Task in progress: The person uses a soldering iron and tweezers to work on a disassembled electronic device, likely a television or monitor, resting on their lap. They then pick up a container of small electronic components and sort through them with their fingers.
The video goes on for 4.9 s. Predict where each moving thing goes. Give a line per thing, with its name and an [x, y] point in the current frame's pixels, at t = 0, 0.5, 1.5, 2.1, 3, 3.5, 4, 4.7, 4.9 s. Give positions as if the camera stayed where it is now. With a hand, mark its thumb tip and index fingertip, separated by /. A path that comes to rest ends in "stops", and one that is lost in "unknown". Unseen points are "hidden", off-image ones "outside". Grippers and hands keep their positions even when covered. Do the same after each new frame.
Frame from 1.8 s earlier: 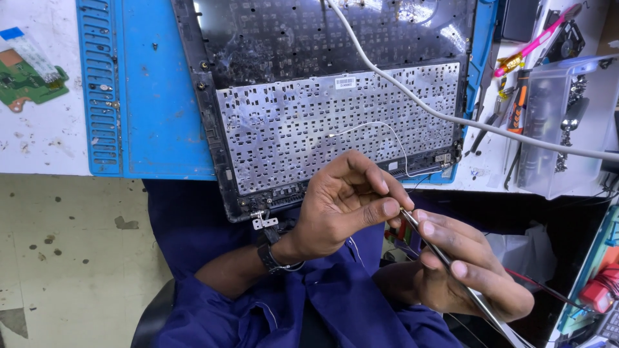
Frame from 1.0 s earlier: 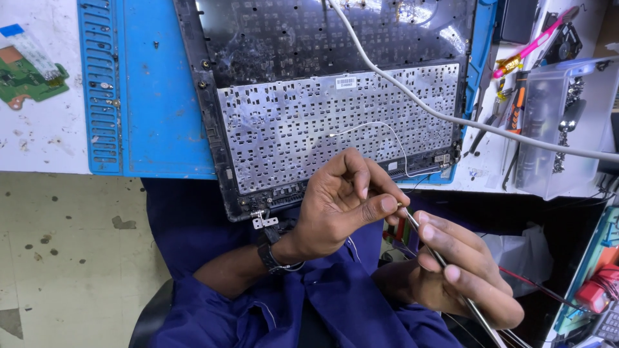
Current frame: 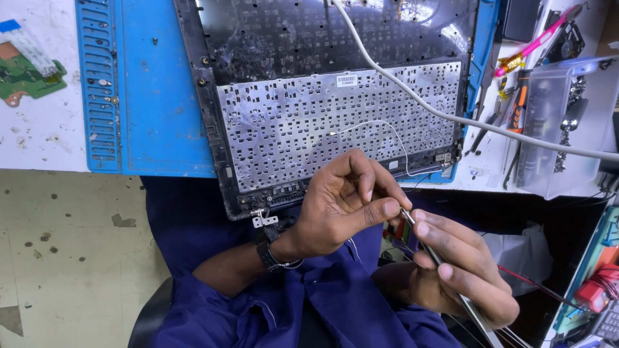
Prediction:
metal tweezers: [451, 277] [439, 275] [454, 279] [464, 277] [479, 277] [496, 268] [596, 295] outside [612, 124]
left hand: [396, 206]/[366, 198] [395, 206]/[356, 197] [395, 204]/[365, 192] [398, 210]/[368, 192] [399, 212]/[370, 197] [405, 213]/[360, 199] [420, 225]/[388, 218] [438, 242]/[423, 242] [436, 243]/[422, 244]
right hand: [416, 258]/[446, 269] [409, 258]/[434, 269] [420, 250]/[448, 267] [438, 273]/[463, 261] [417, 266]/[458, 249] [448, 252]/[476, 244] [541, 257]/[541, 256] outside [583, 130]/[592, 100]

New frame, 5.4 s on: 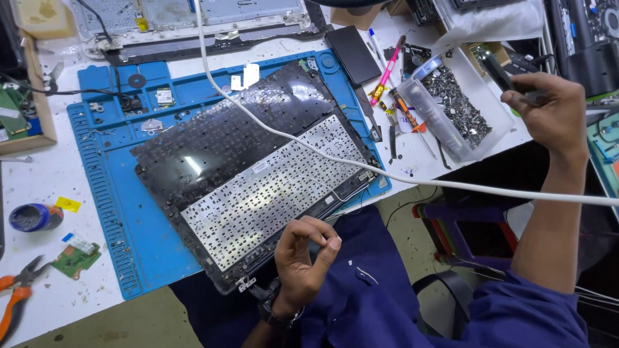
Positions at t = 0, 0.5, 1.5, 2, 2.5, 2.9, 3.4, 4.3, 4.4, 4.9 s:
metal tweezers: [537, 99] [546, 131] [541, 128] [525, 127] [492, 124] [467, 112] [447, 154] [354, 206] [382, 196] [443, 136]
clear plastic container of screws: [453, 104] [453, 104] [453, 104] [453, 104] [453, 104] [449, 105] [413, 133] [301, 168] [312, 170] [312, 170]
narrow dark green circuit strip: [497, 73] [519, 114] [517, 111] [515, 119] [514, 123] [513, 129] [511, 139] hidden hidden hidden
left hand: [338, 239]/[321, 244] [337, 233]/[322, 239] [332, 230]/[317, 236] [331, 231]/[316, 236] [332, 231]/[318, 237] [334, 231]/[321, 236] [335, 232]/[322, 238] [356, 260]/[346, 260] [356, 257]/[349, 258] [358, 249]/[346, 246]
right hand: [502, 97]/[511, 79] [518, 129]/[525, 121] [519, 125]/[527, 114] [517, 133]/[523, 122] [463, 121]/[491, 81] [444, 127]/[479, 61] [414, 176]/[437, 99] [337, 217]/[326, 172] [365, 197]/[360, 167] [462, 136]/[458, 143]

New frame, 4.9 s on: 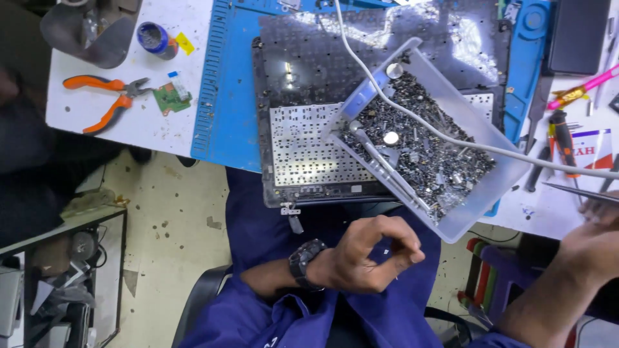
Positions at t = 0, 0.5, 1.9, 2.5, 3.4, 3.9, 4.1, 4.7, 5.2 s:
metal tweezers: [592, 194] [609, 189] [593, 186] [581, 184] [572, 184] [572, 183] [570, 183] [572, 182] [578, 183]
left hand: [421, 256]/[411, 245] [438, 243]/[429, 239] outside [389, 136]/[375, 150] [362, 121]/[368, 139] [364, 120]/[368, 141] [368, 122]/[370, 141] [383, 136]/[388, 151] [420, 169]/[401, 156]
right hand: outside/[607, 214] outside [602, 176]/[602, 177] [594, 176]/[589, 178] [583, 179]/[575, 181] [586, 177]/[576, 179] [583, 177]/[575, 180] [581, 176]/[578, 178] [581, 177]/[586, 185]

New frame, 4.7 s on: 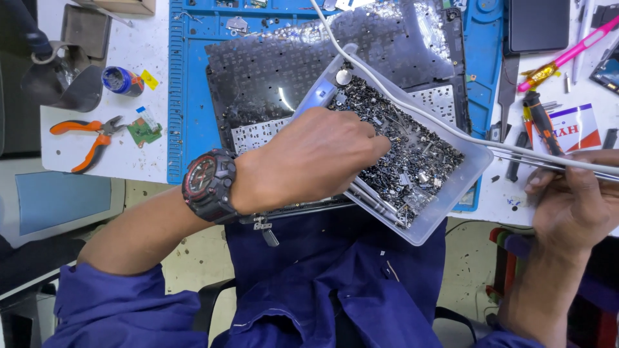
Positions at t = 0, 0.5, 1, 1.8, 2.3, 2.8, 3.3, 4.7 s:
left hand: [345, 145]/[349, 160] [390, 173]/[366, 163] [371, 181]/[357, 149] [401, 162]/[373, 158] [369, 173]/[354, 152] [370, 142]/[356, 158] [358, 143]/[355, 156] [402, 150]/[368, 154]

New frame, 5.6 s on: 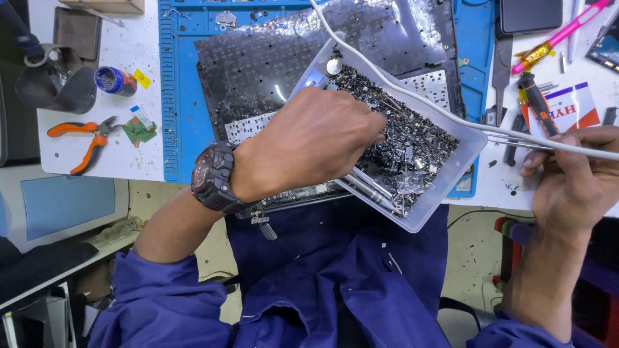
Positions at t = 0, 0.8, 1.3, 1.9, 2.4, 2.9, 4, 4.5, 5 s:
left hand: [353, 129]/[344, 142] [377, 134]/[346, 143] [366, 147]/[351, 143] [363, 113]/[372, 123] [364, 112]/[374, 125] [402, 153]/[375, 148] [388, 135]/[381, 116] [392, 147]/[355, 140] [393, 139]/[360, 133]

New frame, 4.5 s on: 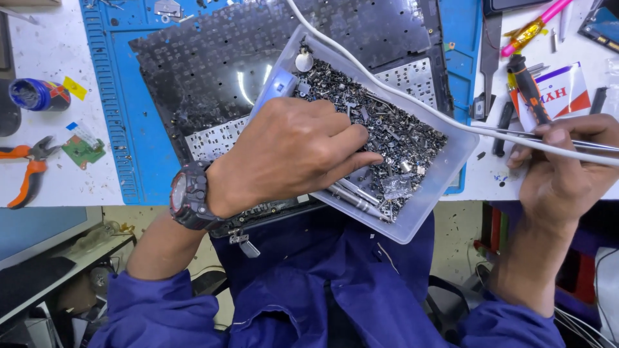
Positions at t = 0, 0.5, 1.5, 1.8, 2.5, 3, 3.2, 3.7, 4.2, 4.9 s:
metal tweezers: [551, 140] [552, 138] [548, 138] [548, 139] [544, 137] [546, 134] [565, 163] [407, 151] [405, 136] [412, 103]
left hand: [377, 155]/[335, 148] [379, 149]/[340, 143] [352, 127]/[370, 112] [362, 145]/[344, 123] [361, 149]/[343, 120] [373, 150]/[351, 121] [372, 146]/[339, 136] [354, 123]/[327, 105] [346, 153]/[359, 105] [339, 127]/[356, 97]
right hand: [549, 127]/[550, 134] [549, 125]/[549, 134] [547, 126]/[544, 133] [545, 125]/[543, 133] [545, 124]/[540, 130] [559, 123]/[552, 127] [584, 164]/[574, 162] [378, 142]/[384, 116] [373, 140]/[371, 107] [382, 146]/[389, 104]

